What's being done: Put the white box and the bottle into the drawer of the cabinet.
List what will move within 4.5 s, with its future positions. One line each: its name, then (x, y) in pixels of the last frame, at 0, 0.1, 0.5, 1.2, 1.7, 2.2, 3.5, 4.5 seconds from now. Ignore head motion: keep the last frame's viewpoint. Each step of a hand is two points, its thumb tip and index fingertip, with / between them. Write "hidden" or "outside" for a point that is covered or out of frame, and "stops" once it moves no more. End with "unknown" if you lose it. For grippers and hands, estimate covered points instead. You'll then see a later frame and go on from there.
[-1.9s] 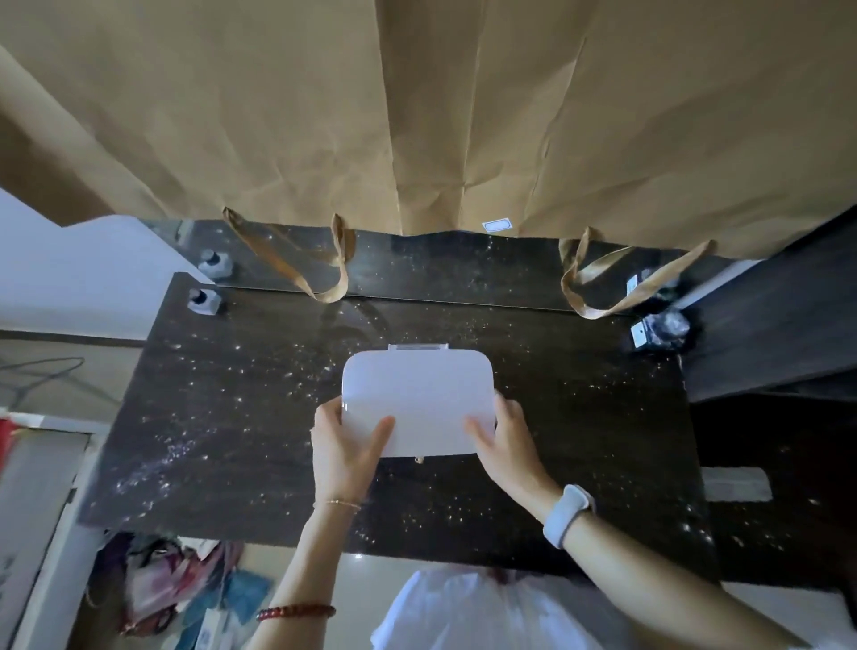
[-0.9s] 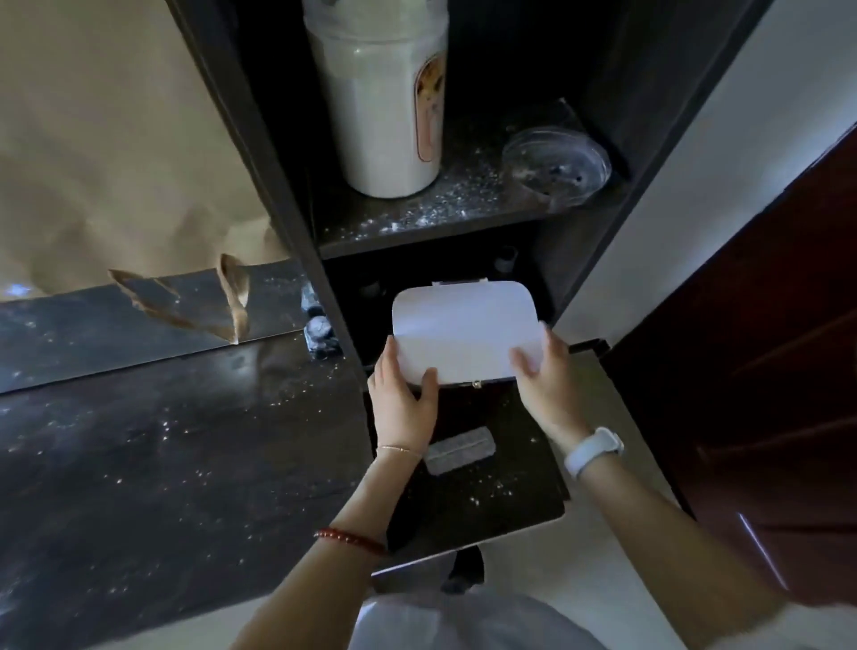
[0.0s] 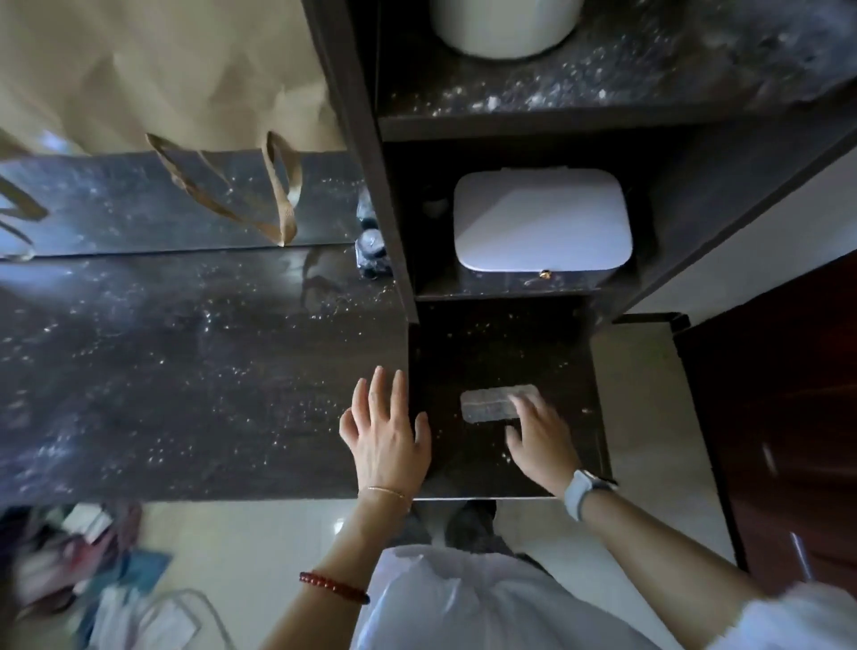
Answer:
small clear plastic case: (499, 403) (499, 403) (490, 403) (488, 380) (501, 366) (588, 258) (596, 215) (596, 215)
dark ink bottle: (374, 253) (374, 253) (374, 253) (376, 254) (359, 310) (491, 294) (534, 203) (534, 203)
left hand: (422, 412)/(398, 372) (409, 416)/(385, 376) (402, 418)/(384, 379) (381, 278)/(361, 227) (371, 330)/(343, 292) (503, 324)/(471, 264) (280, 474)/(252, 448) outside
right hand: (510, 423)/(509, 389) (505, 430)/(502, 387) (497, 411)/(488, 380) (475, 402)/(504, 364) (485, 384)/(520, 343) (575, 279)/(602, 255) (412, 432)/(411, 423) outside

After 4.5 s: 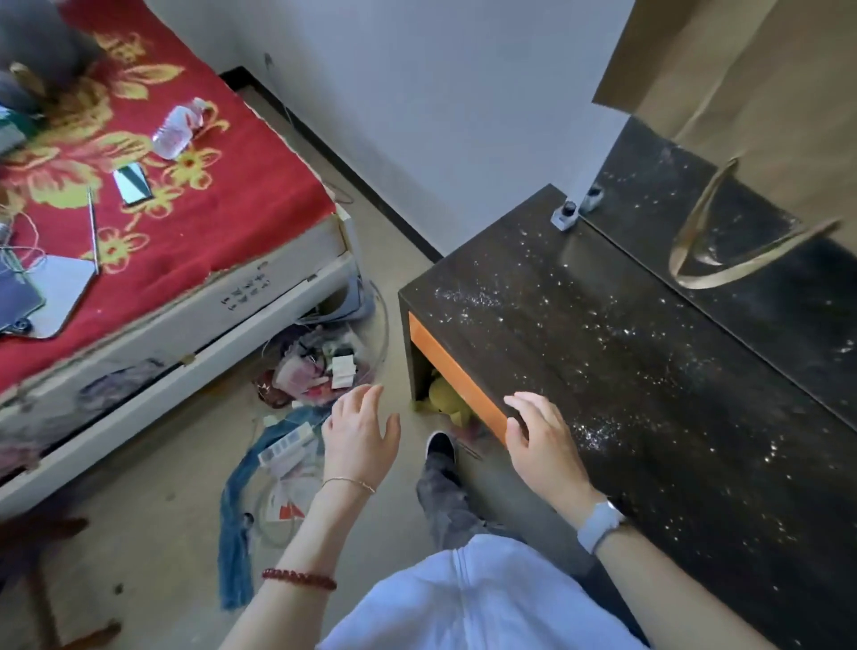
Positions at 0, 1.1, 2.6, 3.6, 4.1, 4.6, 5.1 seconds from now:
small bottle with black cap: (565, 216) (548, 230) outside outside outside outside hidden
left hand: (391, 414)/(377, 386) (483, 262)/(486, 242) outside outside outside outside outside
right hand: (512, 423)/(506, 405) (540, 229)/(557, 217) outside outside outside outside outside

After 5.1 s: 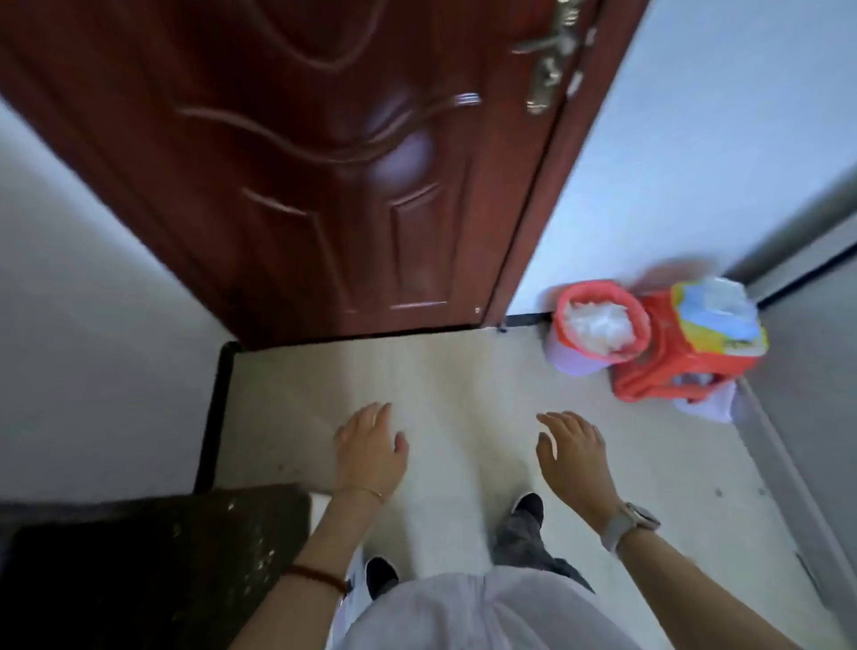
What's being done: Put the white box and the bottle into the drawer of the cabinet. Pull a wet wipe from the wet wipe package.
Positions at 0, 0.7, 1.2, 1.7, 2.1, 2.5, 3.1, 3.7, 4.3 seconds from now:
left hand: (399, 427)/(387, 397) (787, 318)/(774, 304) (808, 261)/(789, 259) (735, 299)/(719, 301) (701, 302)/(694, 308) stops
right hand: (542, 436)/(536, 429) outside/(849, 387) outside (767, 316)/(753, 312) (727, 319)/(725, 315) (716, 321)/(723, 315) stops

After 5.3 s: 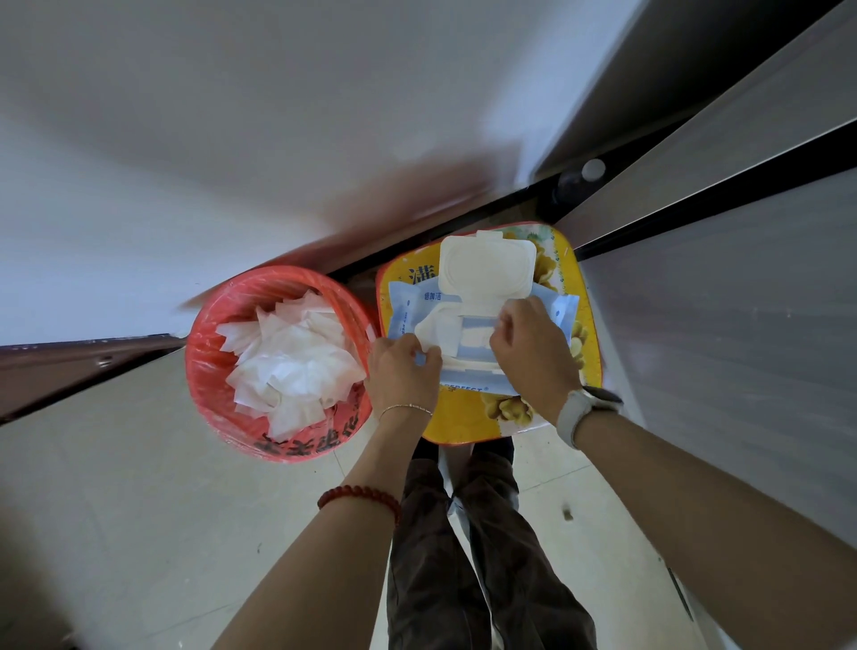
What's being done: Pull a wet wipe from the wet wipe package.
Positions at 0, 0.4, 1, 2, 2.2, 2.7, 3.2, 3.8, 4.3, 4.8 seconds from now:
blue wet wipe package: (479, 336) (479, 336) (481, 337) (482, 352) (481, 352) (480, 353) (481, 351) (488, 353) (495, 357) (507, 369)
white wet wipe: hidden hidden hidden hidden hidden hidden (499, 343) (490, 346) (562, 307) (549, 336)
left hand: (429, 344)/(423, 357) (429, 347)/(420, 361) (431, 344)/(423, 359) (431, 355)/(428, 370) (431, 354)/(427, 370) (430, 356)/(423, 374) (428, 357)/(420, 373) (435, 354)/(426, 375) (432, 356)/(427, 373) (444, 350)/(421, 316)
right hand: (503, 327)/(507, 331) (503, 370)/(484, 350) (495, 329)/(492, 330) (485, 372)/(489, 369) (483, 353)/(482, 355) (473, 328)/(484, 354) (533, 327)/(523, 338) (500, 336)/(498, 344) (613, 300)/(604, 291) (572, 310)/(557, 332)

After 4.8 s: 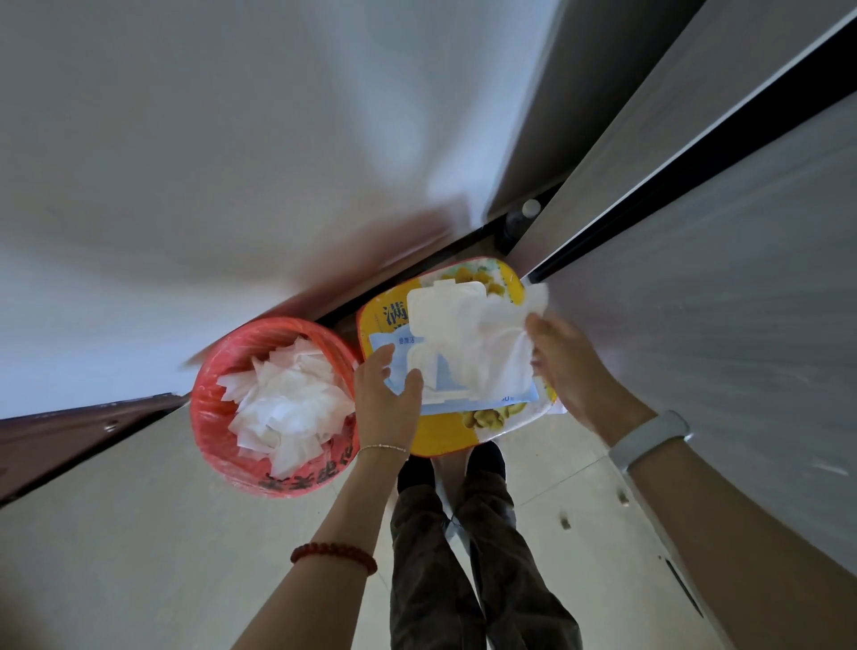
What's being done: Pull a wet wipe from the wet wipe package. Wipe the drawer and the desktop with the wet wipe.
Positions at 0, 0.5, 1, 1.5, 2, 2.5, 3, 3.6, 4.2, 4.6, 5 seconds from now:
blue wet wipe package: (450, 369) (435, 364) (435, 364) (435, 364) (455, 364) (433, 360) (433, 360) (433, 360) hidden hidden hidden
white wet wipe: (493, 346) (493, 374) (498, 375) (489, 375) (567, 376) (665, 366) hidden hidden hidden hidden hidden
left hand: (414, 369)/(393, 344) (436, 351)/(435, 345) (434, 364)/(440, 363) (476, 368)/(484, 370) (400, 363)/(387, 353) (462, 386)/(408, 334) unknown
right hand: (507, 323)/(499, 341) (516, 338)/(495, 347) (575, 336)/(556, 334) (538, 337)/(534, 357) (663, 357)/(643, 365) (725, 336)/(727, 370) unknown

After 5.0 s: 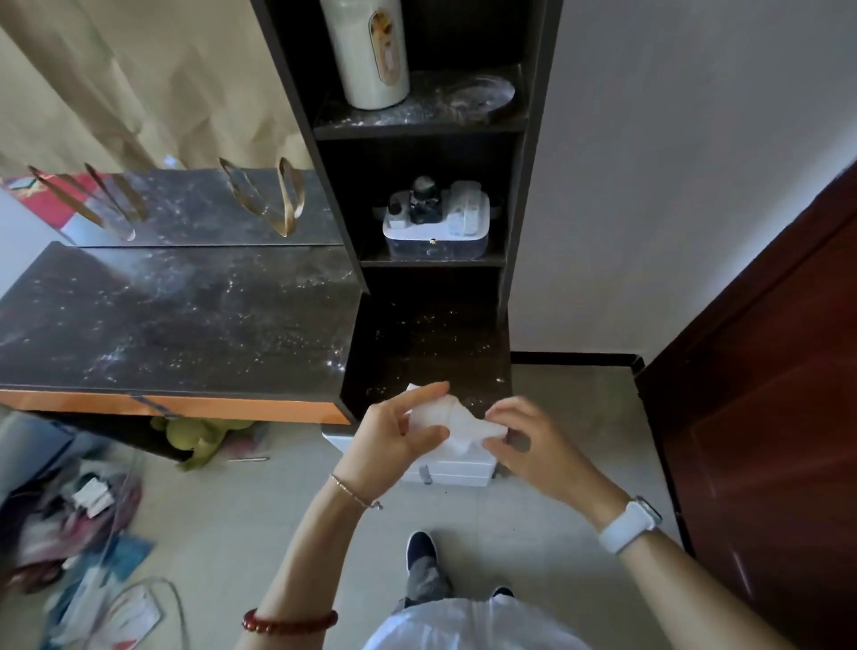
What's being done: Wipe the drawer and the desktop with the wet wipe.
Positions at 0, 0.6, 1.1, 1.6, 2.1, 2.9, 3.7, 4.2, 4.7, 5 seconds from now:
white wet wipe: (453, 425) (403, 363) (460, 351) (462, 381) (486, 386) (489, 360) (454, 351) (465, 322) (411, 322) (478, 302)
left hand: (447, 429)/(450, 383) (384, 331)/(373, 341) (407, 321)/(393, 303) (445, 385)/(442, 398) (411, 420)/(397, 402) (411, 423)/(393, 403) (410, 416)/(393, 408) (406, 412)/(393, 398) (403, 389)/(391, 380) (406, 390)/(391, 379)
right hand: (482, 437)/(475, 418) (418, 352)/(409, 359) (473, 353)/(470, 366) (487, 356)/(476, 360) (484, 416)/(483, 410) (481, 377)/(478, 358) (446, 366)/(439, 348) (446, 334)/(453, 317) (401, 334)/(399, 314) (461, 305)/(480, 290)

